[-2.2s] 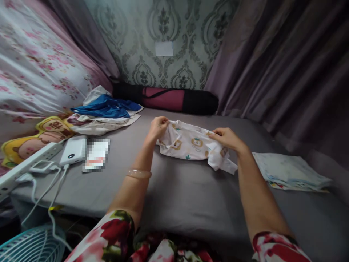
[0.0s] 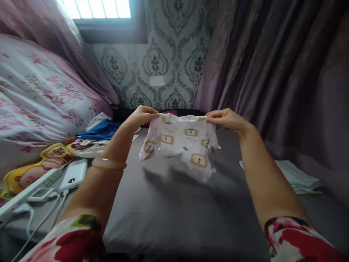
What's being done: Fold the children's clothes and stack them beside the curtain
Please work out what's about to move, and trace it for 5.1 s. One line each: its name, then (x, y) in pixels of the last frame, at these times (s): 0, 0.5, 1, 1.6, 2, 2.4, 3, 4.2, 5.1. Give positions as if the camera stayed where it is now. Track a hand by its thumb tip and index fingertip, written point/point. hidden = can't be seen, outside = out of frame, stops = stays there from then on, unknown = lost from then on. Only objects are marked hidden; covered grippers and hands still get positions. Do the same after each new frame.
white lion-print child's shirt: (180, 140) (181, 142) (184, 139) (188, 134) (185, 161) (180, 178) (179, 172) (180, 167) (179, 161)
left hand: (163, 113)/(159, 113) (165, 118)/(163, 118) (165, 111)/(163, 112) (159, 110)/(161, 107) (142, 110)/(143, 101) (160, 141)/(161, 142) (163, 141)/(163, 142) (178, 145)/(180, 144) (168, 159)/(166, 150)
right hand: (206, 120)/(205, 120) (208, 121)/(205, 122) (210, 113)/(209, 115) (217, 113)/(216, 113) (235, 115)/(232, 112) (201, 144)/(201, 145) (195, 144)/(196, 146) (187, 140)/(187, 141) (219, 160)/(222, 165)

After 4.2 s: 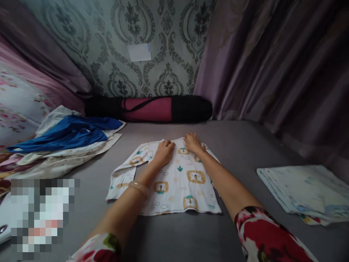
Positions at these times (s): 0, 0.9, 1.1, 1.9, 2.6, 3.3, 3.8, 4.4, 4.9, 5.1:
white lion-print child's shirt: (177, 177) (176, 173) (177, 172) (178, 172) (176, 169) stops
left hand: (174, 147)/(176, 145) (160, 173)/(157, 159) (158, 182)/(153, 170) (157, 184)/(153, 176) (156, 187)/(154, 179) (155, 188)/(153, 179) (155, 191)/(153, 180) (149, 187)/(147, 176) (118, 183)/(111, 182) (120, 182)/(114, 183)
right hand: (185, 139)/(185, 139) (229, 169)/(233, 174) (224, 179)/(230, 180) (228, 178)/(231, 179) (247, 154)/(245, 150) (209, 151)/(208, 147) (207, 153)/(208, 146) (222, 153)/(224, 148) (157, 151)/(158, 146) (155, 147)/(155, 145)

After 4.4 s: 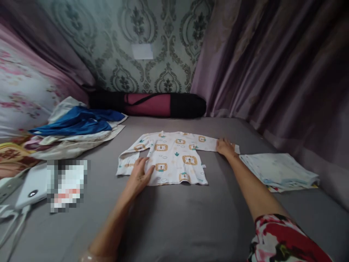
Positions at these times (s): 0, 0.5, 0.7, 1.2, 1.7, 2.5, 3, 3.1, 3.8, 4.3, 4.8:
left hand: (152, 166)/(149, 159) (124, 164)/(118, 164) (126, 163)/(120, 165) (103, 140)/(109, 137) (97, 147)/(95, 148) (98, 144)/(100, 143) (149, 143)/(153, 140) (144, 144)/(148, 139) (114, 141)/(116, 137) (140, 160)/(136, 166) (147, 170)/(142, 175)
right hand: (212, 142)/(213, 139) (157, 140)/(158, 136) (156, 137)/(155, 136) (153, 137)/(152, 135) (151, 139)/(152, 135) (147, 141)/(150, 135) (150, 140)/(150, 134) (149, 140)/(150, 134) (147, 141)/(149, 135) (191, 146)/(189, 150) (199, 171)/(201, 173)

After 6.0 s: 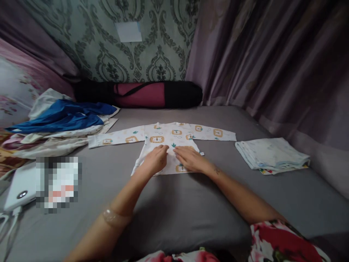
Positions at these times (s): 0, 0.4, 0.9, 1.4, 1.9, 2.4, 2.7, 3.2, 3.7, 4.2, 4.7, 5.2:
left hand: (166, 155)/(171, 151) (186, 144)/(190, 140) (196, 148)/(193, 139) (208, 172)/(203, 158) (212, 190)/(210, 170) (199, 181)/(201, 175) (135, 148)/(137, 149) (143, 156)/(140, 157) (138, 160)/(138, 161) (137, 165)/(135, 170) (126, 153)/(127, 159) (143, 149)/(147, 145)
right hand: (178, 155)/(173, 150) (196, 138)/(194, 137) (202, 134)/(197, 133) (175, 146)/(175, 139) (174, 130)/(178, 124) (175, 128)/(179, 123) (166, 131)/(164, 127) (138, 137)/(135, 137) (145, 130)/(140, 130) (148, 136)/(151, 129) (127, 170)/(132, 156) (158, 154)/(158, 145)

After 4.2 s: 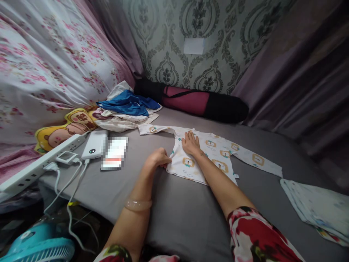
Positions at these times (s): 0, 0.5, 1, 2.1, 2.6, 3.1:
left hand: (170, 162)/(167, 166) (163, 148)/(162, 153) (179, 150)/(182, 147) (187, 165)/(185, 153) (186, 166)/(184, 154) (200, 151)/(195, 153)
right hand: (183, 139)/(186, 133) (162, 164)/(166, 153) (191, 159)/(192, 151) (239, 173)/(233, 172) (269, 164)/(274, 164) (261, 165)/(263, 163)

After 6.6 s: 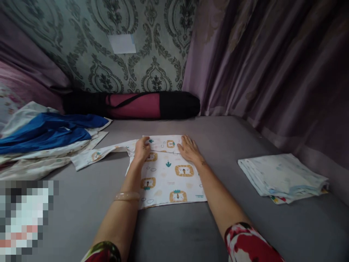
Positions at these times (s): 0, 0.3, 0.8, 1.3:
right hand: (179, 144)/(183, 137) (179, 144)/(183, 137) (162, 144)/(164, 136) (158, 146)/(162, 138)

